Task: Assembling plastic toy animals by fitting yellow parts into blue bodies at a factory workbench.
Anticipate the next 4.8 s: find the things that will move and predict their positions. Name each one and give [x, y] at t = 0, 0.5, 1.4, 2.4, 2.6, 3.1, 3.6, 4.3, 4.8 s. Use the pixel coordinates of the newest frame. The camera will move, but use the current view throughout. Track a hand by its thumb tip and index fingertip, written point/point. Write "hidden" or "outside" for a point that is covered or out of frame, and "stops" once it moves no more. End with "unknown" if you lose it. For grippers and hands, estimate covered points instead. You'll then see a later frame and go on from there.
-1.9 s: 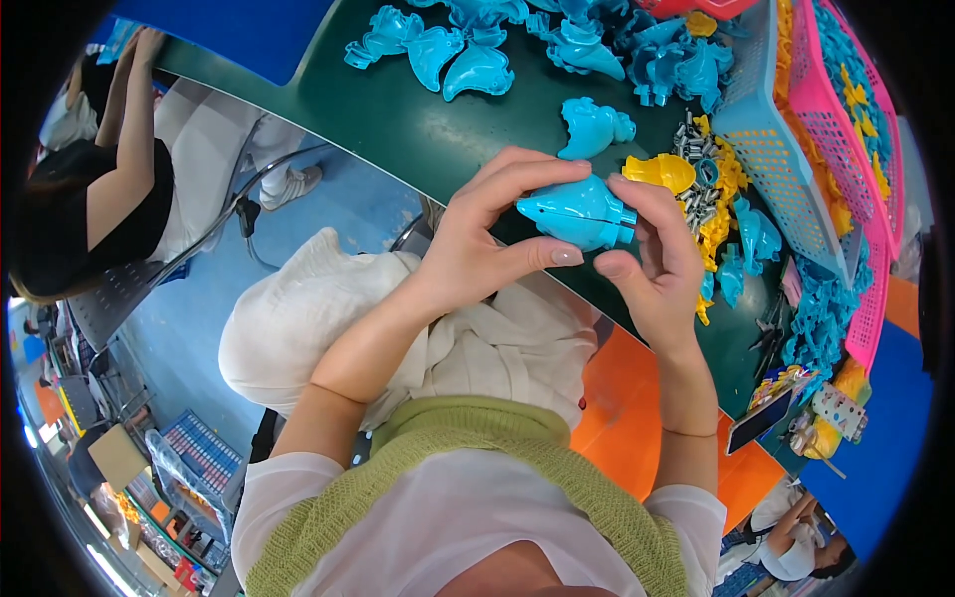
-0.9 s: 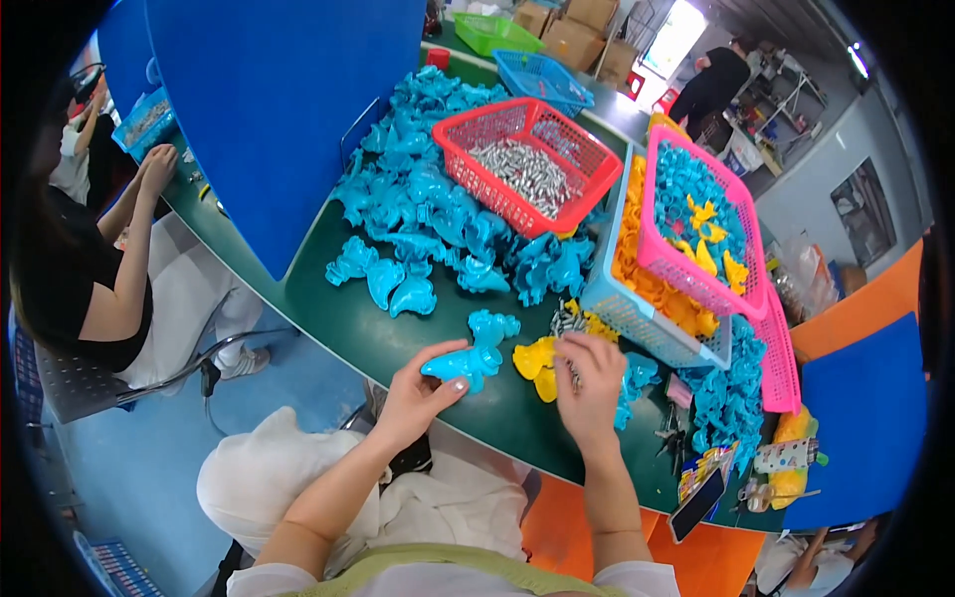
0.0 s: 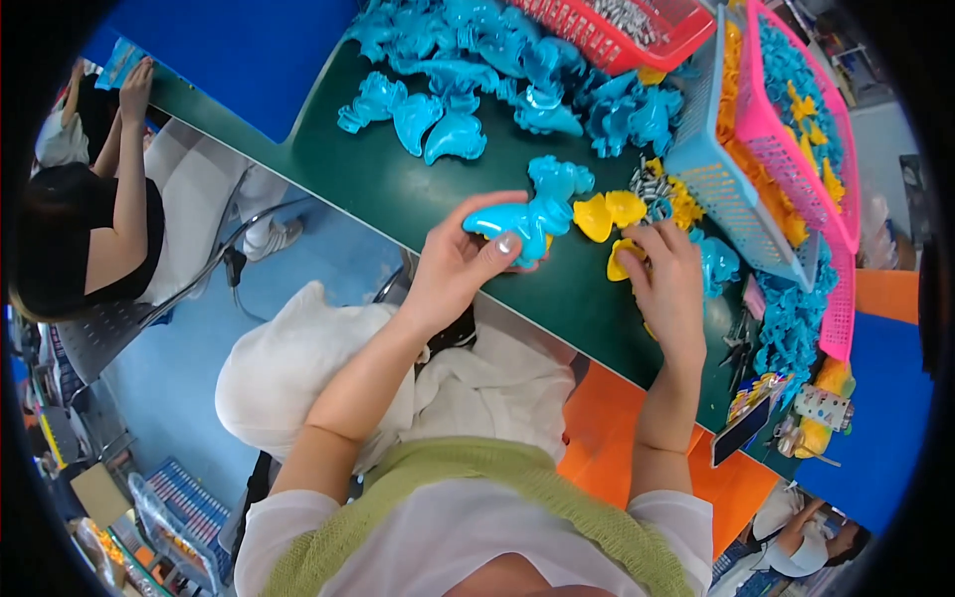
assembled blue toy body with yellow belly: [518, 227] [511, 245] [519, 254] [534, 265] [533, 267] [542, 279] [537, 286] [534, 289] [545, 292]
small blue neck ring: hidden hidden [652, 218] [599, 248] [587, 256] [599, 271] [581, 279] [577, 292] [590, 277]
left hand: [517, 235]/[522, 201] [485, 217]/[516, 221] [504, 241]/[521, 229] [535, 286]/[536, 234] [537, 291]/[535, 232] [548, 308]/[545, 248] [546, 305]/[541, 260] [542, 291]/[542, 271] [510, 234]/[555, 252]
right hand: [629, 258]/[637, 240] [636, 242]/[632, 223] [659, 227]/[664, 213] [604, 270]/[608, 239] [594, 279]/[606, 236] [613, 293]/[605, 239] [578, 301]/[579, 262] [581, 307]/[574, 272] [590, 314]/[575, 245]

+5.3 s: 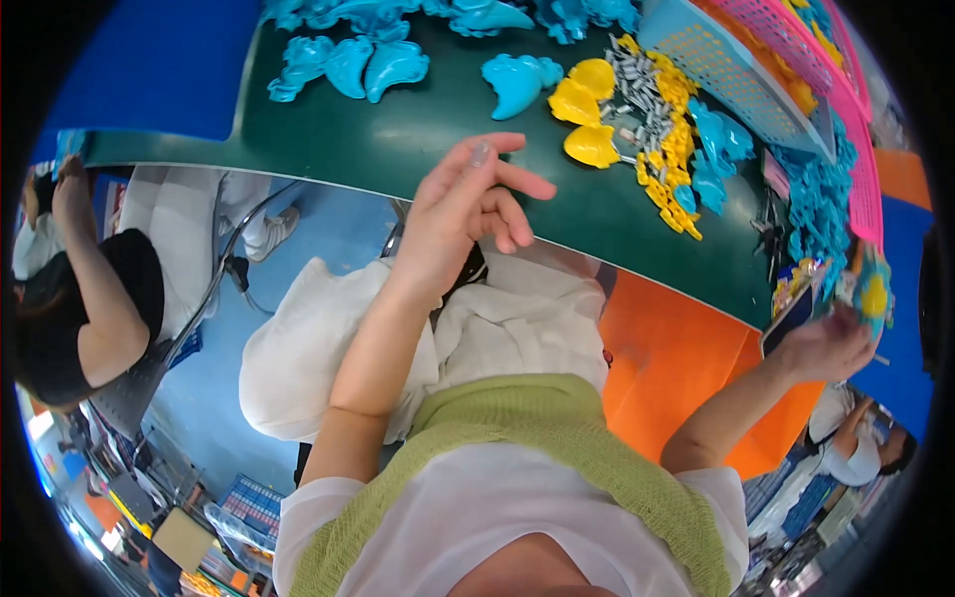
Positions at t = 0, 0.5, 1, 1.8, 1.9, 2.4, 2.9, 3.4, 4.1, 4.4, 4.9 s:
blue toy body half shell: [518, 82] [518, 82] [518, 82] [519, 97] [513, 107] [502, 122] [524, 161] [512, 148] [510, 150] [510, 154] [460, 174]
small metal pin: hidden hidden hidden hidden hidden hidden hidden hidden [561, 129] [558, 133] [519, 179]
left hand: [485, 146]/[520, 145] [505, 168]/[528, 164] [537, 187]/[552, 176] [520, 184]/[474, 105] [535, 200]/[473, 106] [495, 167]/[468, 97] [527, 194]/[504, 124] [518, 173]/[502, 117] [513, 169]/[497, 119] [509, 171]/[497, 122] [497, 162]/[479, 144]
right hand: [864, 337]/[869, 319] [741, 373]/[734, 372] [845, 230]/[869, 229] [558, 74]/[522, 65] [554, 80]/[519, 76] [661, 94]/[652, 71] [611, 120]/[608, 107] [606, 113]/[604, 103] [573, 137]/[568, 123] [567, 145]/[568, 130] [526, 198]/[534, 179]

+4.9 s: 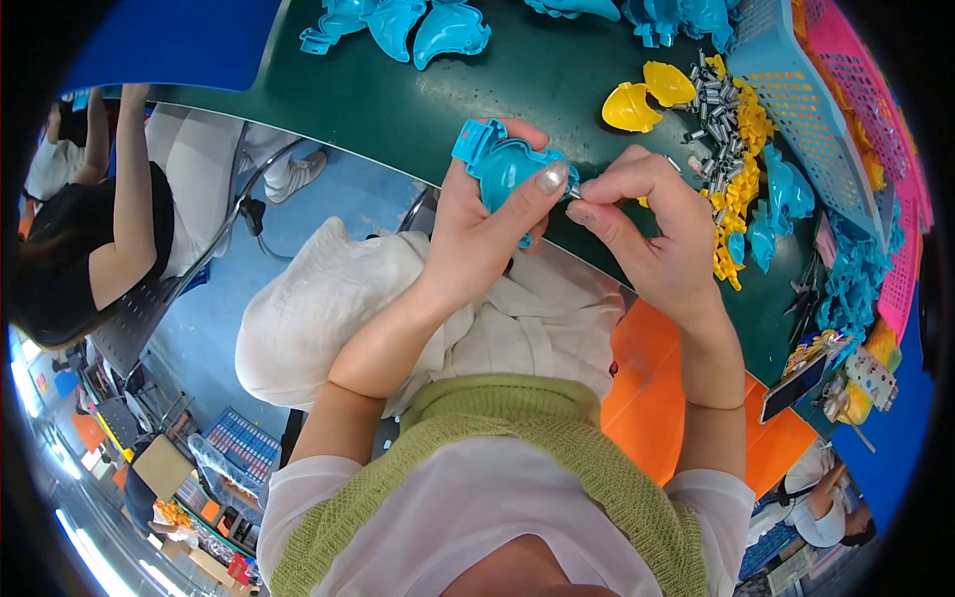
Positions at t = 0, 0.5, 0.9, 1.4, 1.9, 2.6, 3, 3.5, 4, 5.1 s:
blue toy body half shell: [510, 173] [507, 175] [495, 157] [573, 178] [569, 183] [562, 195] [559, 194] [566, 188] [580, 200] [574, 194]
small metal pin: [576, 193] [568, 206] [568, 157] [632, 148] [614, 136] [578, 128] [569, 131] [588, 131] hidden hidden
yellow belly piece: [648, 174] [648, 174] [648, 174] [678, 157] [651, 167] [618, 158] [607, 165] [623, 161] [616, 179] [602, 169]
left hand: [556, 169]/[537, 140] [552, 169]/[533, 147] [516, 149]/[514, 118] [590, 232]/[560, 130] [595, 241]/[552, 142] [602, 245]/[546, 136] [594, 245]/[538, 141] [597, 245]/[548, 133] [597, 248]/[580, 166] [578, 219]/[584, 175]
right hand: [578, 214]/[593, 198] [573, 224]/[584, 217] [654, 185]/[665, 157] [677, 158]/[672, 128] [665, 168]/[682, 122] [619, 162]/[629, 136] [611, 169]/[618, 147] [623, 170]/[632, 143] [632, 182]/[634, 162] [618, 176]/[615, 154]

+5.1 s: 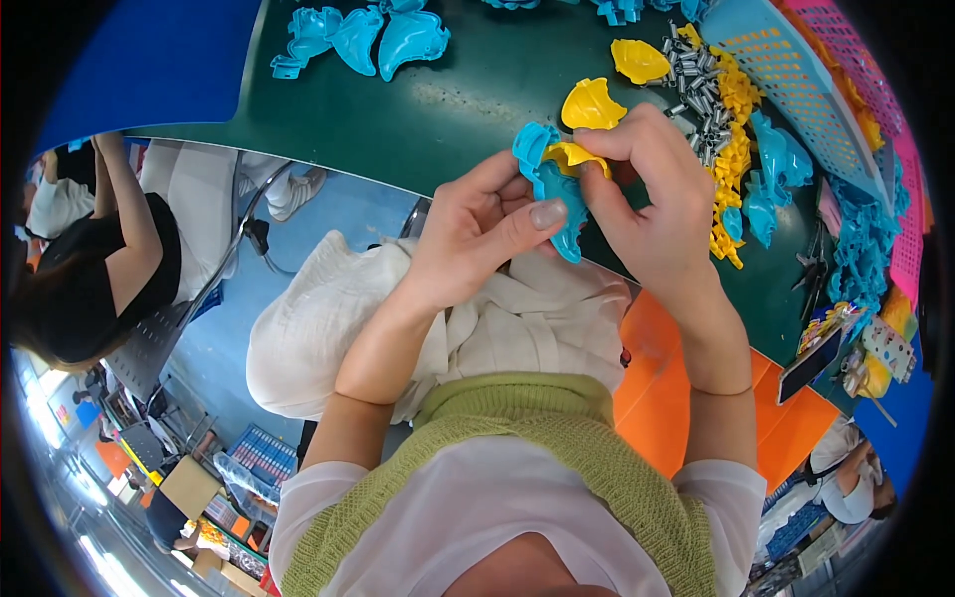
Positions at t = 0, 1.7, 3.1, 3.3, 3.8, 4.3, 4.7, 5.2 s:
blue toy body half shell: [549, 185] [534, 159] [546, 164] [544, 165] [540, 165] [538, 165] [531, 160] [509, 154]
small metal pin: hidden [523, 104] [540, 113] [537, 113] [530, 115] [529, 114] [517, 107] [495, 95]
yellow belly piece: [575, 157] [498, 155] [509, 161] [507, 161] [500, 161] [499, 162] [489, 153] [470, 145]
yellow spiked strip: hidden hidden hidden hidden hidden hidden [738, 113] [652, 91]
left hand: [555, 210]/[561, 165] [489, 141]/[516, 103] [501, 145]/[530, 111] unknown
right hand: [595, 162]/[586, 140] [734, 140]/[732, 129] [653, 106]/[652, 63] [690, 94]/[688, 67] [714, 190]/[719, 175] [698, 180]/[697, 164] [745, 135]/[749, 126] [667, 118]/[678, 104]

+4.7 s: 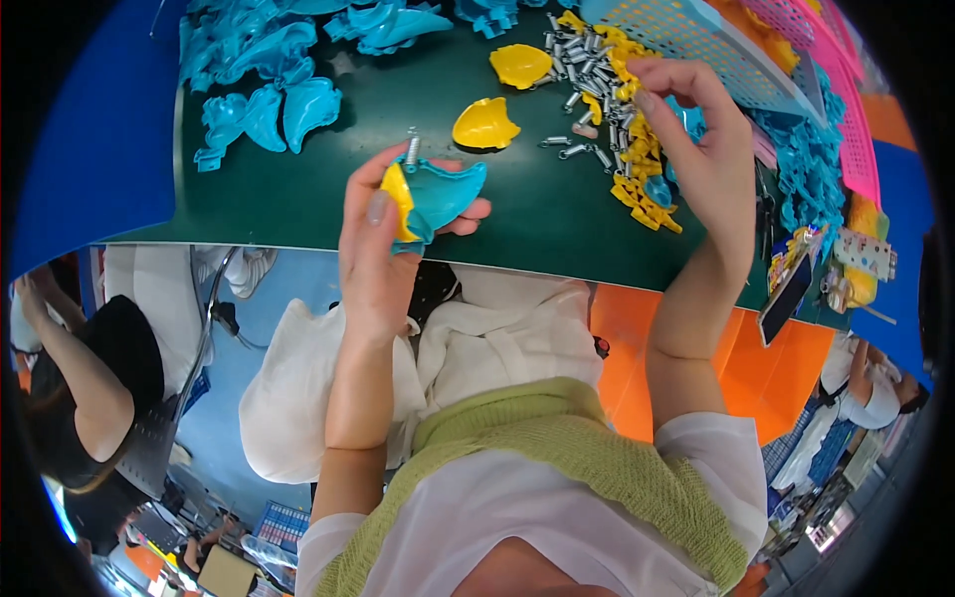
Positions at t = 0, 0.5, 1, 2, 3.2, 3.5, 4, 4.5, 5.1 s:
blue toy body half shell: [437, 196] [417, 195] [436, 189] [443, 195] [443, 204] [434, 200] [431, 198] [443, 197] [425, 190]
small metal pin: [412, 149] [390, 144] [410, 138] [423, 141] [424, 156] [405, 150] [404, 149] [418, 147] [388, 160]
yellow belly piece: [397, 200] [379, 198] [395, 188] [410, 183] [412, 200] [394, 196] [389, 198] [404, 192] [393, 210]
yellow spiked strip: [633, 84] [528, 95] [541, 86] [457, 153] [452, 173] [444, 168] [443, 169] [456, 167] [427, 162]
matching blue toy body half shell: [686, 118] [686, 118] [686, 118] [686, 118] [686, 118] [686, 118] [690, 90] [598, 73] [459, 168]
left hand: [379, 189]/[410, 147] [335, 206]/[383, 145] [377, 183]/[405, 138] [393, 194]/[423, 145] [414, 211]/[428, 160] [379, 198]/[409, 151] [374, 202]/[401, 151] [385, 198]/[410, 148] [392, 209]/[393, 150]
right hand: [645, 103]/[647, 93] [551, 117]/[556, 99] [559, 103]/[560, 83] [483, 172]/[484, 157] [478, 192]/[481, 174] [556, 120]/[553, 93] [681, 99]/[699, 70] [625, 96]/[616, 31] [494, 217]/[462, 151]

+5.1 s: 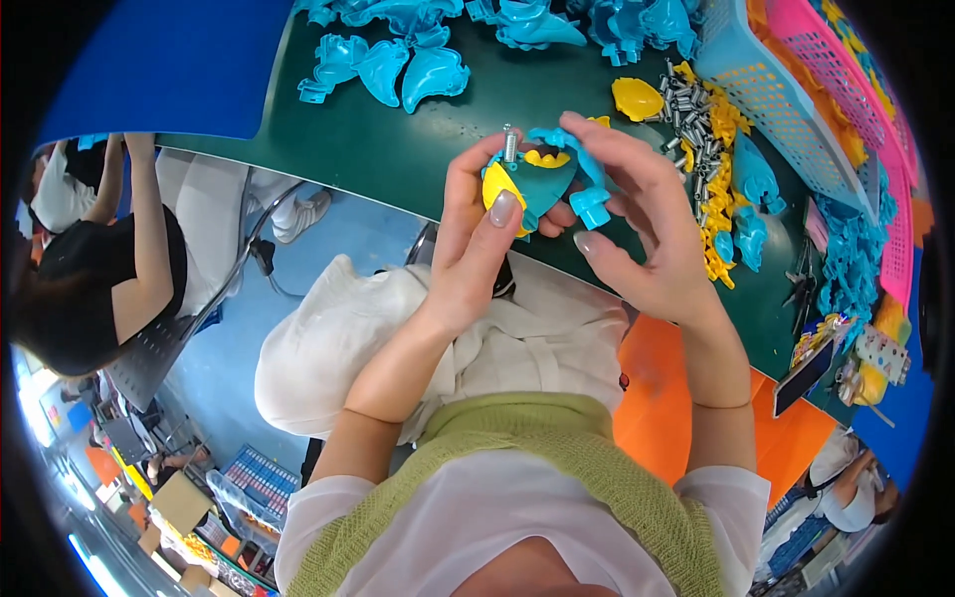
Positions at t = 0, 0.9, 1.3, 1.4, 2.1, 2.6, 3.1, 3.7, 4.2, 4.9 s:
blue toy body half shell: [537, 184] [537, 182] [536, 177] [538, 177] [539, 178] [538, 178] [536, 179] [536, 181] [545, 185] [556, 196]
small metal pin: [510, 145] [543, 166] [556, 169] [557, 169] [567, 172] [566, 169] [564, 170] [564, 166] [571, 176] [557, 200]
yellow belly piece: [501, 193] [551, 209] [553, 207] [554, 208] [549, 206] [548, 206] [545, 206] [546, 206] [553, 213] [532, 223]
yellow spiked strip: [546, 158] [559, 144] [559, 140] [560, 140] [562, 142] [558, 143] [556, 143] [557, 143] [563, 152] [584, 184]
matching blue toy body half shell: [582, 173] [585, 178] [595, 171] [589, 174] [583, 176] [584, 177] [584, 178] [585, 182] [585, 185] [582, 216]
left hand: [509, 190]/[510, 137] [561, 230]/[532, 133] [564, 231]/[537, 136] [565, 232]/[537, 136] [565, 235]/[542, 139] [565, 231]/[541, 138] [563, 232]/[541, 140] [562, 233]/[544, 143] [567, 239]/[553, 148] [573, 242]/[551, 146]
right hand: [595, 226]/[589, 159] [586, 232]/[578, 140] stops

